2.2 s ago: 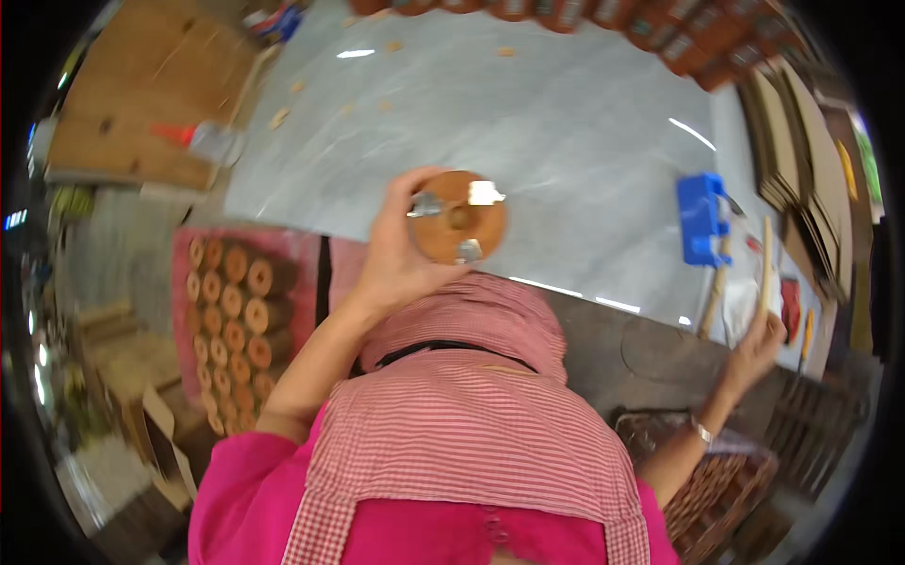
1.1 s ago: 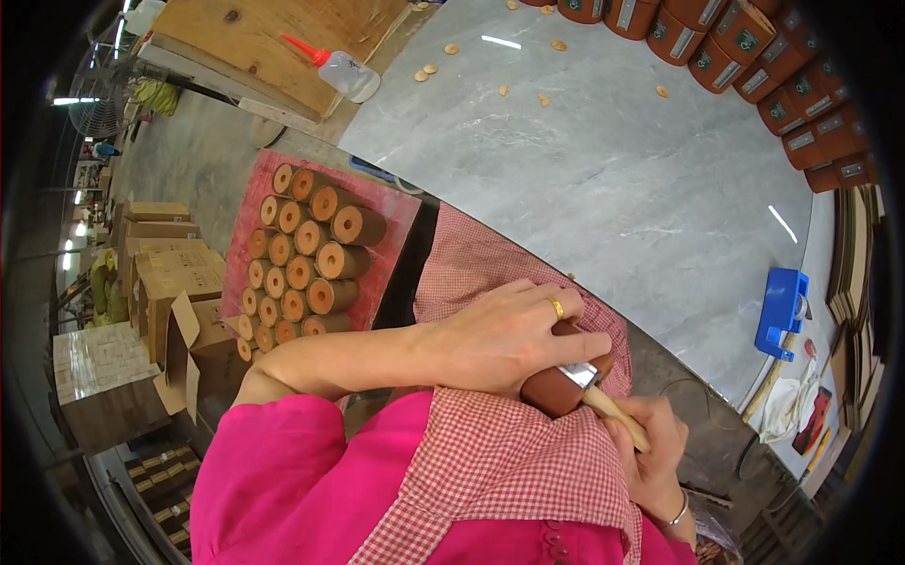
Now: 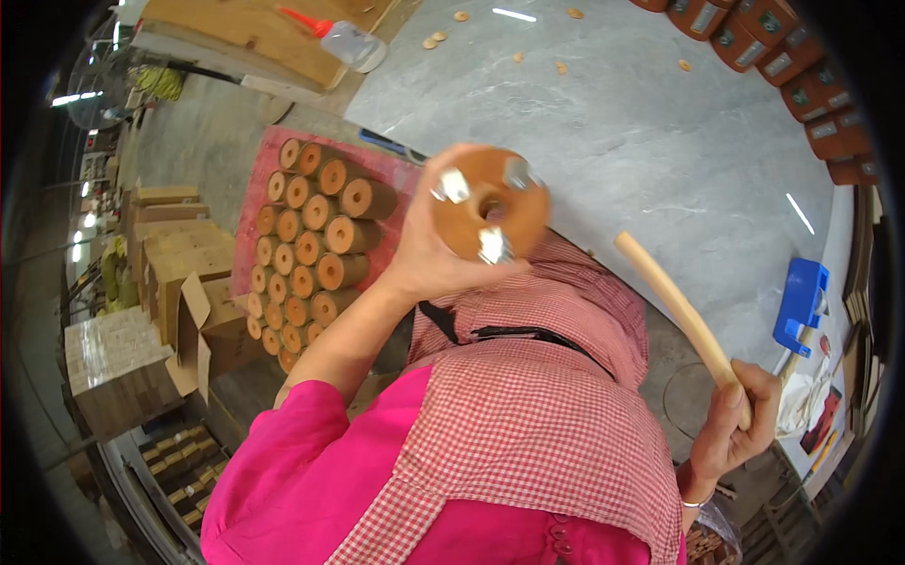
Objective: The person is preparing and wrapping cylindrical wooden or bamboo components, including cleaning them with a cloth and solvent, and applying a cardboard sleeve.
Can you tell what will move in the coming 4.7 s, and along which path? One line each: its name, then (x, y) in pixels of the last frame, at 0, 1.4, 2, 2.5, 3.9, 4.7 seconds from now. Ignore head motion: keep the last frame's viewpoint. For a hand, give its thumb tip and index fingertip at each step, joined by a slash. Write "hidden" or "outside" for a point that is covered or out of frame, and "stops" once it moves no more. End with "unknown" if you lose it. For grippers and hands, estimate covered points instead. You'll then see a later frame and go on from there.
brown wooden cylinder with metal strips: (489, 206) (523, 187) (639, 173) (606, 171) (577, 123) (633, 202)
thin bamboo stick: (689, 322) (807, 392) stops
white cloth: (803, 403) (819, 373) (776, 300) (621, 161) (587, 275) (705, 174)
left hand: (522, 264)/(479, 152) (521, 148)/(560, 152) (594, 119)/(647, 153) (627, 133)/(670, 146) (509, 87)/(599, 101) (597, 141)/(650, 163)
right hand: (730, 386)/(732, 370) (811, 378)/(828, 387) (846, 316)/(865, 309) (663, 156)/(668, 132) (594, 305)/(598, 290) (718, 181)/(727, 160)

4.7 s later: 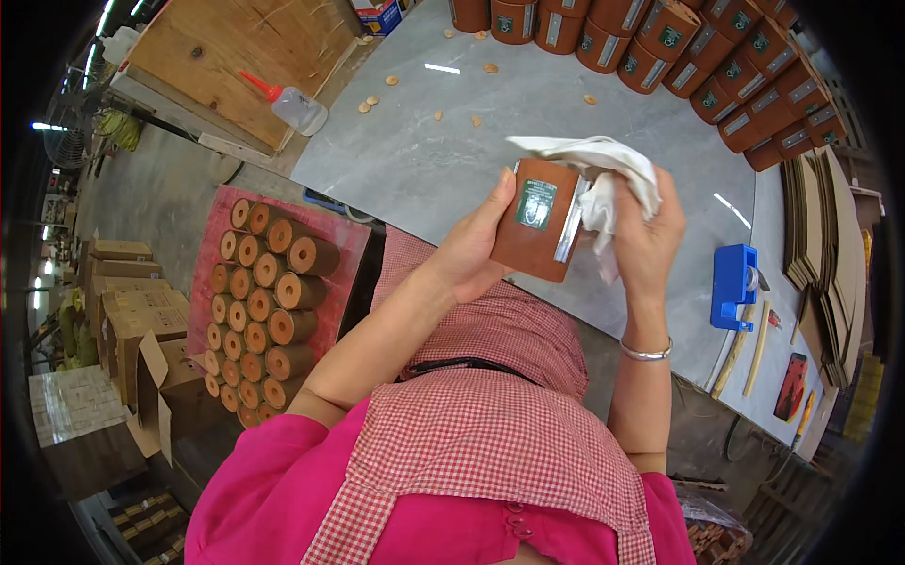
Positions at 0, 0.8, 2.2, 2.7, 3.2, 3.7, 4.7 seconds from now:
brown wooden cylinder with metal strips: (540, 219) (546, 233) (547, 257) (544, 294) (554, 259) (546, 252) hidden
white cloth: (605, 181) (665, 262) (769, 331) (769, 331) (769, 331) (769, 331) (558, 242)
left hand: (500, 169)/(554, 182) (533, 195)/(541, 190) (542, 258)/(543, 227) (553, 260)/(544, 276) (539, 233)/(552, 243) (520, 215)/(550, 233) (600, 295)/(600, 254)
right hand: (618, 184)/(624, 163) (693, 288)/(709, 266) (552, 297)/(574, 201) (557, 326)/(557, 231) (552, 272)/(597, 207) (639, 281)/(674, 239) (600, 260)/(595, 227)

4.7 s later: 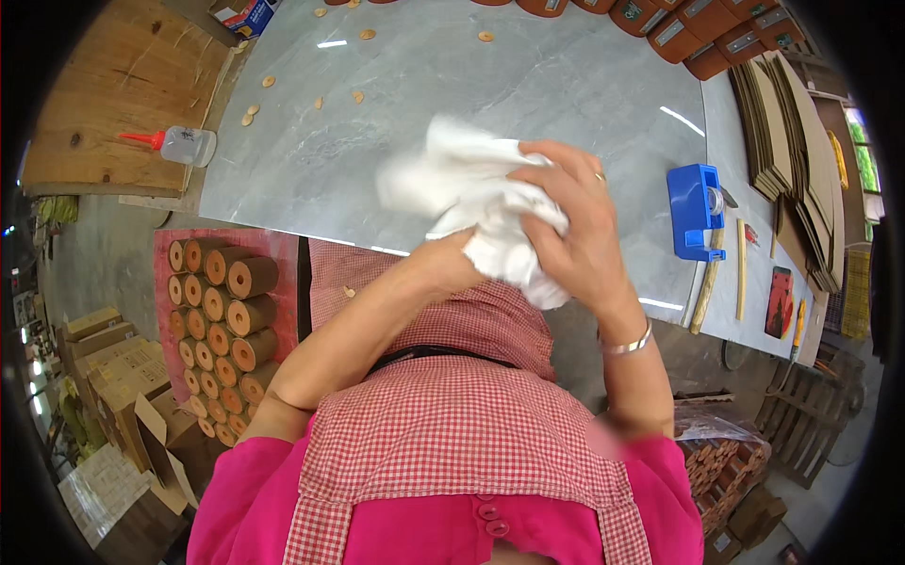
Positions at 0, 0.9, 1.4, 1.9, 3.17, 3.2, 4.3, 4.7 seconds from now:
brown wooden cylinder with metal strips: hidden (484, 232) (475, 195) (478, 195) (471, 191) (466, 196) (454, 109) (455, 116)
white cloth: (481, 201) (500, 189) (561, 230) (555, 185) (567, 169) (518, 197) (574, 192) (629, 183)
left hand: (542, 253)/(537, 202) (478, 177)/(499, 172) (434, 165)/(488, 164) (438, 162)/(500, 158) (447, 156)/(475, 162) (448, 159)/(473, 165) (455, 146)/(430, 91) (263, 139)/(220, 148)
right hand: (535, 212)/(519, 176) (493, 173)/(519, 161) (562, 198)/(562, 204) (551, 193)/(550, 158) (538, 168)/(543, 134) (512, 191)/(512, 153) (567, 182)/(575, 166) (630, 171)/(635, 155)

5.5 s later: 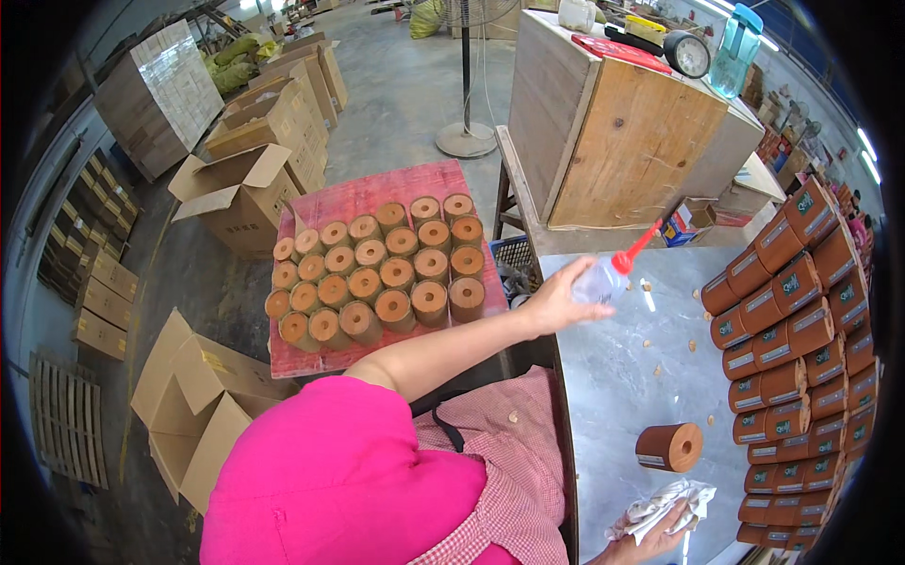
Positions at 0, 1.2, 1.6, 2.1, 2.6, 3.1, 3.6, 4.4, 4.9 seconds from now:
white cloth: (662, 510) (743, 538) (711, 482) (648, 520) (650, 523) (650, 520) (659, 524) (666, 506) (654, 531)
clear squeeze bottle with red nozzle: (601, 281) (561, 350) (596, 357) (641, 475) (643, 471) (645, 465) (643, 399) (575, 220) (584, 231)
left hand: (608, 316)/(602, 269) (565, 373)/(571, 336) (592, 377)/(601, 350) (595, 486)/(632, 441) (590, 474)/(636, 435) (589, 463)/(635, 429) (615, 420)/(636, 379) (583, 244)/(561, 211) (585, 267)/(558, 222)
right hand: (672, 501)/(693, 496) (749, 528)/(759, 505) (716, 486)/(729, 471) (667, 522)/(672, 503) (667, 524)/(673, 507) (669, 522)/(675, 504) (673, 531)/(677, 515) (678, 483)/(677, 474) (677, 504)/(676, 495)

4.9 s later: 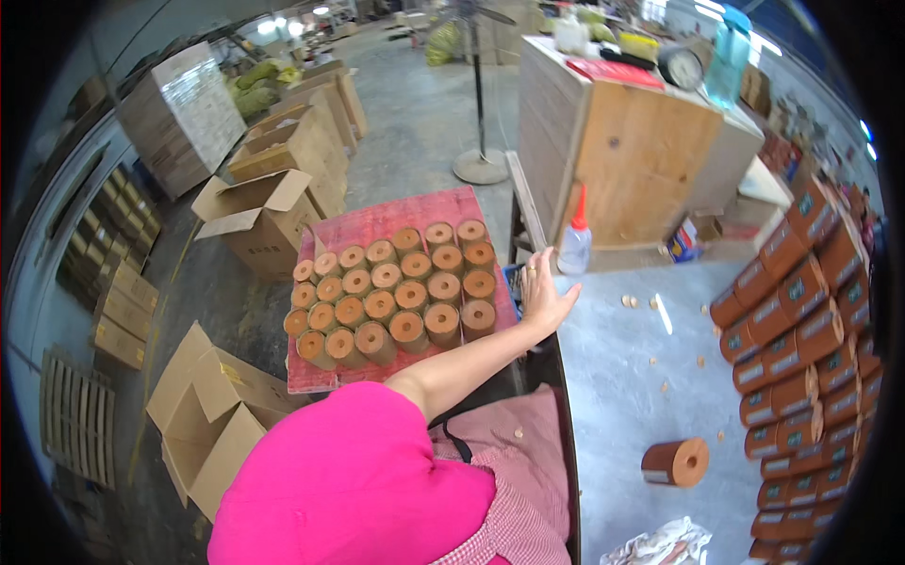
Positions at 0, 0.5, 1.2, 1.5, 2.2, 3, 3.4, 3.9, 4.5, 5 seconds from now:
brown wooden cylinder with metal strips: (676, 463) (676, 463) (662, 437) (649, 449) (630, 473) (639, 460) (636, 460) (638, 458) (651, 419) (646, 434)
white cloth: (659, 545) outside (631, 557) (652, 536) (639, 474) (635, 486) (649, 478) (695, 490) (661, 512) (577, 479)
left hand: (577, 286)/(547, 245) (629, 467)/(674, 389) (672, 389)/(680, 427) (663, 400)/(670, 441) (666, 431)/(658, 456) (665, 414)/(662, 451) (662, 418)/(660, 451) (657, 410)/(656, 455) (638, 369)/(662, 406) (643, 380)/(659, 410)
right hand: (682, 517)/(681, 507) outside/(667, 554) (653, 552)/(661, 541) (665, 530)/(681, 522) (648, 485)/(670, 459) (652, 485)/(681, 467) (662, 484)/(687, 465) (697, 487)/(712, 481) (666, 505)/(681, 500) (583, 487)/(605, 467)

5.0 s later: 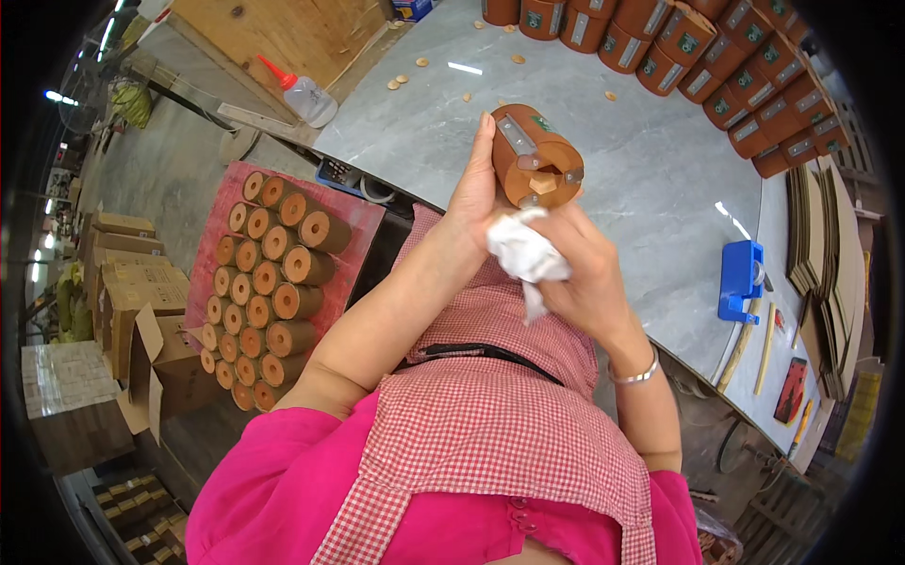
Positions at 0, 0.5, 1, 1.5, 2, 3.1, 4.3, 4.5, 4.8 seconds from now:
brown wooden cylinder with metal strips: (536, 157) (524, 136) (521, 120) (516, 120) (520, 134) (507, 171) (463, 191) (453, 199) (423, 199)
white cloth: (527, 256) (594, 258) (586, 258) (590, 261) (768, 329) (762, 349) stops
flat brown cardboard sleeve: hidden hidden hidden hidden hidden (811, 230) (585, 209) (576, 201) (655, 180)
left hand: (481, 114)/(538, 129) (483, 117)/(536, 117) (472, 98)/(526, 106) (471, 86)/(522, 99) (508, 123)/(517, 115) (485, 150)/(502, 148) (430, 171)/(465, 165) (419, 180)/(455, 171) (387, 186)/(423, 171)
right hand: (532, 260)/(527, 223) (590, 259)/(601, 229) (577, 254)/(590, 224) (583, 263)/(593, 232) (774, 321)/(785, 310) (796, 256)/(817, 273) (577, 323)/(625, 278) (569, 303)/(606, 249) (666, 274)/(674, 254)

